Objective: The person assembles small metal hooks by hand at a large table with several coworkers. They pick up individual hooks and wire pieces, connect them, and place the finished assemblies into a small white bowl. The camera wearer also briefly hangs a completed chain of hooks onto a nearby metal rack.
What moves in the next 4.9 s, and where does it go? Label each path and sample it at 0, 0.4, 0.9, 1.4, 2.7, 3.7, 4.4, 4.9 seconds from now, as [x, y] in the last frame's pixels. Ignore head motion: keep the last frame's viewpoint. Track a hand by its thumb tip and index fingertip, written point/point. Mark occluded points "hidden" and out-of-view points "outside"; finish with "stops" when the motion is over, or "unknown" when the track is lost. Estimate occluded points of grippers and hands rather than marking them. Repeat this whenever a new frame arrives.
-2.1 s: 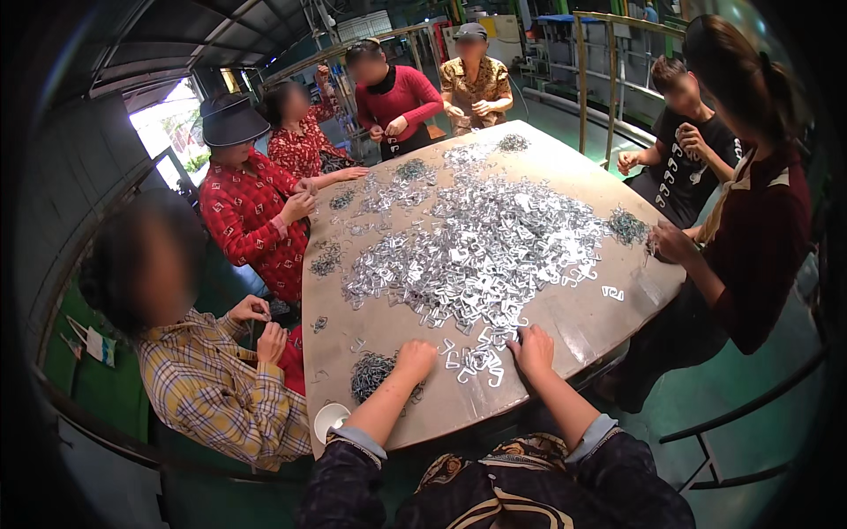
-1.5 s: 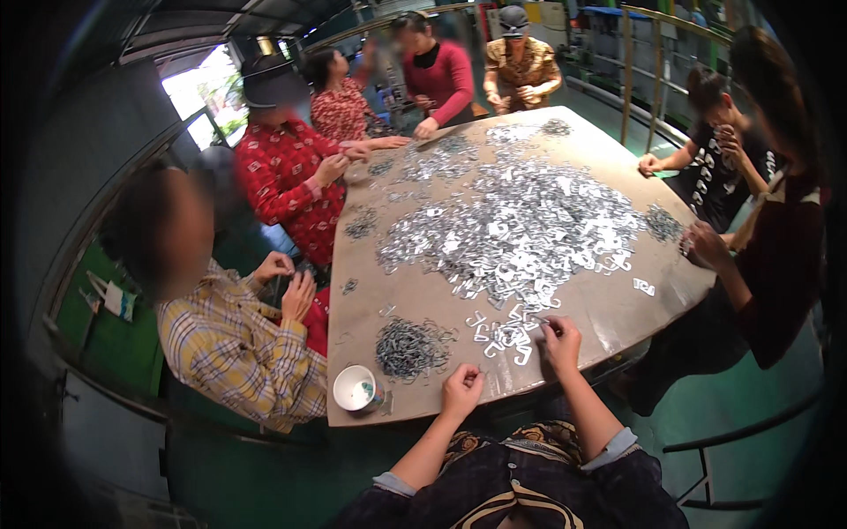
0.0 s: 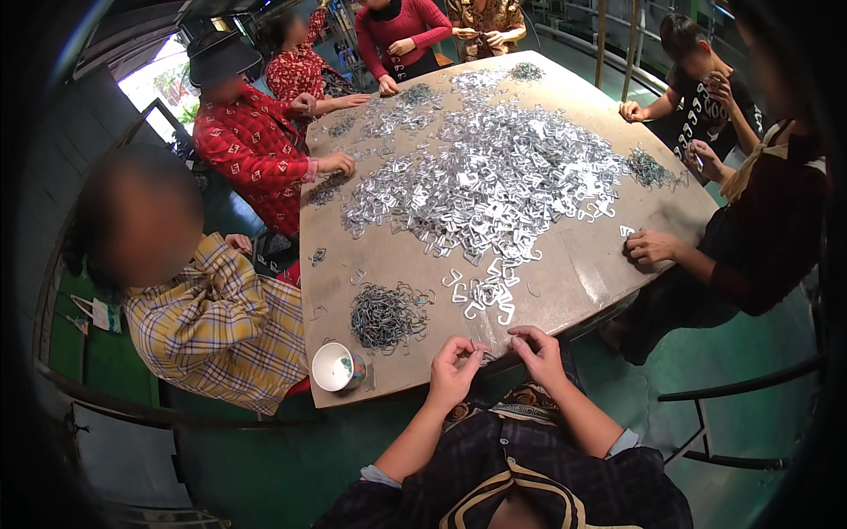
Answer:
chain of linked metal hooks: [495, 350] [485, 354] [493, 354] [512, 345] [576, 304] [479, 360] [509, 364] [520, 346]
flat silver metal hook: hidden [506, 314] [512, 318] [514, 337] hidden hidden hidden hidden
flat silver metal hook: hidden hidden hidden hidden hidden [507, 294] [508, 289] [519, 328]
left hand: [479, 353]/[473, 352] [481, 357]/[475, 355] [490, 354]/[485, 354] [509, 354]/[504, 349] [525, 293]/[525, 291] [467, 354]/[468, 349] [492, 356]/[494, 351] [513, 349]/[513, 344]
right hand: [511, 343]/[510, 333] [502, 314]/[514, 308] [514, 319]/[514, 321] [516, 337]/[515, 340] [579, 306]/[578, 307] [508, 298]/[508, 291] [509, 296]/[509, 293] [522, 321]/[517, 318]

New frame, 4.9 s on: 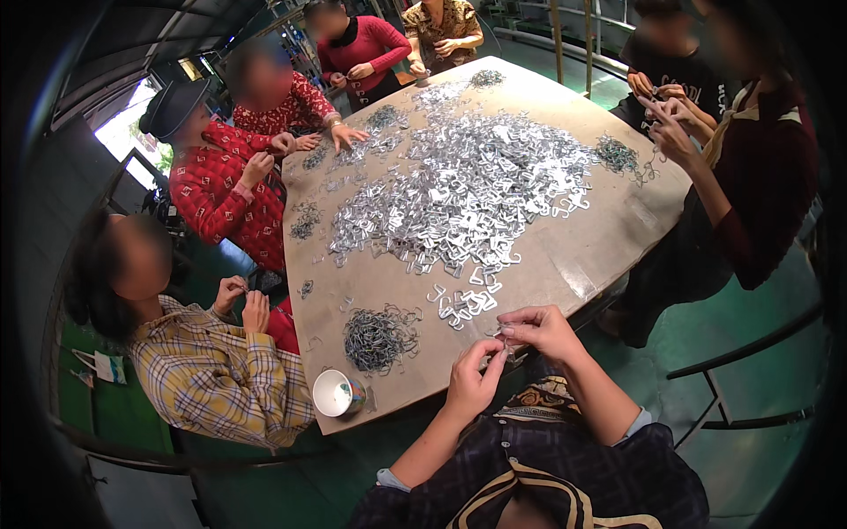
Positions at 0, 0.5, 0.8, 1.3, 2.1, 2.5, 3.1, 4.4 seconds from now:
chain of linked metal hooks: [507, 349] [503, 343] [507, 342] [510, 378] [500, 396] [496, 398] [496, 397] [503, 395]
small dark wire ring: hidden hidden hidden hidden hidden [441, 329] [442, 328] [499, 388]
left hand: [500, 353]/[500, 348] [505, 354]/[503, 349] [491, 350]/[491, 338] [477, 318]/[468, 301] [432, 329]/[428, 327] [435, 332]/[434, 323] [444, 340]/[442, 339] [491, 394]/[486, 392]
right hand: [505, 325]/[500, 323] [505, 337]/[510, 339] [514, 345]/[520, 341] [517, 379]/[520, 373] [506, 399]/[509, 393] [502, 401]/[503, 395] [503, 401]/[505, 395] [509, 393]/[509, 384]

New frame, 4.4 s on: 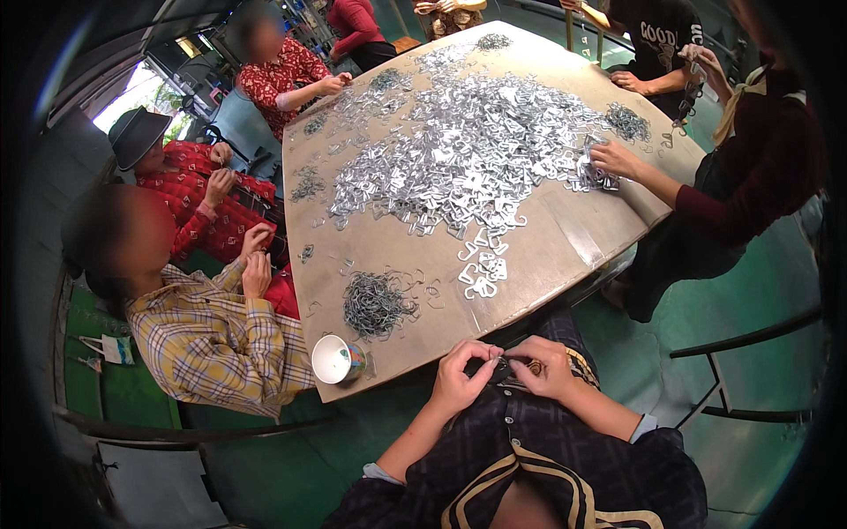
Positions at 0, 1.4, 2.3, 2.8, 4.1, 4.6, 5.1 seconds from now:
chain of linked metal hooks: [504, 362] [505, 364] [497, 335] [500, 347] [496, 354] stops
flat silver metal hook: hidden [489, 291] [493, 326] hidden hidden hidden hidden
right hand: [511, 361]/[511, 351] [491, 296]/[486, 284] [506, 322]/[504, 325] [508, 340]/[508, 339] [499, 358]/[501, 353] [497, 315]/[497, 289] [490, 308]/[493, 302]

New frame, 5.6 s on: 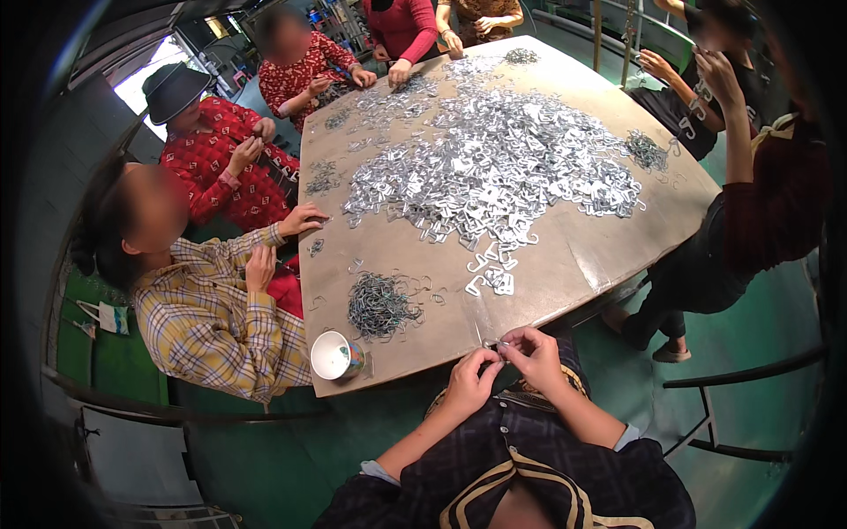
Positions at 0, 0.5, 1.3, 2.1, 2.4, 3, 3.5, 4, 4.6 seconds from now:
chain of linked metal hooks: [498, 349] [500, 358] [499, 367] [497, 372] [498, 372] [499, 371] stops
small dark wire ring: hidden hidden hidden hidden hidden hidden [447, 323] [431, 323] [491, 361]
left hand: [499, 364]/[494, 360] [440, 312]/[437, 299] [398, 300]/[373, 281] [400, 294]/[401, 286] [434, 306]/[432, 305] [432, 326]/[436, 321] [439, 325]/[439, 321] [431, 327]/[427, 326] [487, 373]/[488, 368]
right hand: [501, 348]/[503, 343] [506, 360]/[509, 353] [504, 370]/[506, 362] [502, 377]/[500, 365] [505, 377]/[501, 365] [506, 377]/[502, 365] [505, 377]/[501, 364] [504, 376]/[501, 362] [507, 372]/[510, 355]

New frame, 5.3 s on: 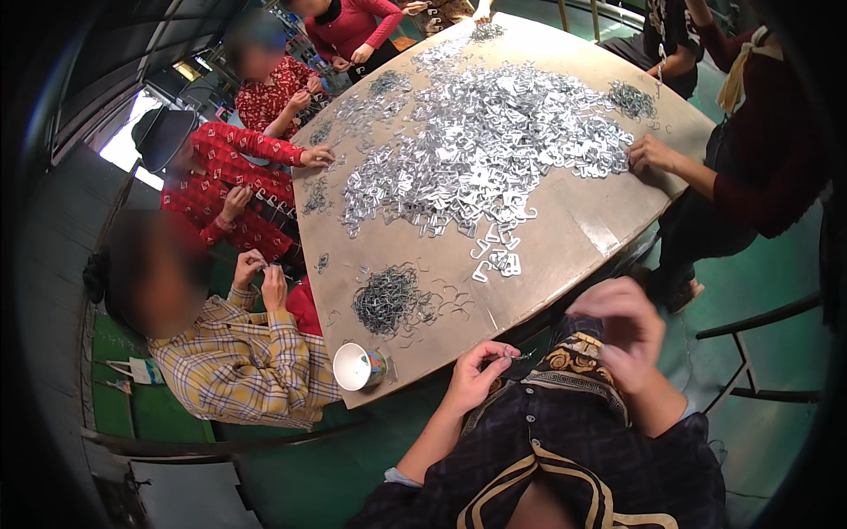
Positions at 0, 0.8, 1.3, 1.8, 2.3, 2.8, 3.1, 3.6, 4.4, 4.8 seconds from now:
flat silver metal hook: hidden hidden hidden hidden hidden hidden hidden hidden [501, 256] [517, 309]
left hand: [506, 361]/[507, 356] [512, 373]/[511, 369] [513, 373]/[512, 371] [517, 372]/[514, 369] [521, 368]/[518, 366] [522, 366]/[518, 362] [523, 365]/[520, 361] [523, 366]/[519, 361] [522, 364]/[519, 358] [519, 349]/[516, 345]

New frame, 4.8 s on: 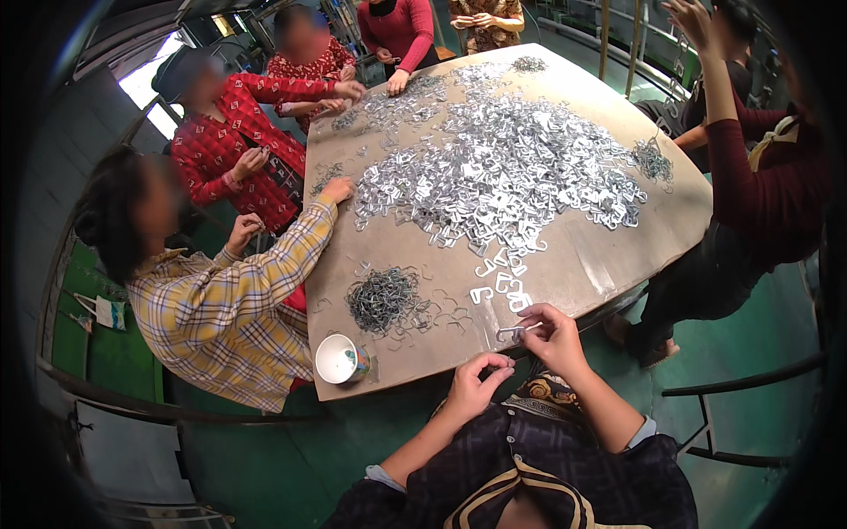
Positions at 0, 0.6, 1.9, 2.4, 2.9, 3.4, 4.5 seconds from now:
flat silver metal hook: [513, 332] [501, 355] hidden hidden hidden hidden hidden
small dark wire ring: hidden hidden [458, 315] [459, 323] [495, 362] hidden hidden
left hand: [509, 370]/[506, 366] [504, 372]/[501, 369] [453, 329]/[455, 323] [457, 330]/[454, 328] [493, 374]/[487, 369] stops
right hand: [522, 333]/[519, 316] [511, 359]/[510, 349] [512, 372]/[514, 365] [511, 372]/[514, 364] [508, 375]/[513, 361] [508, 374]/[513, 360] [517, 327]/[510, 308]

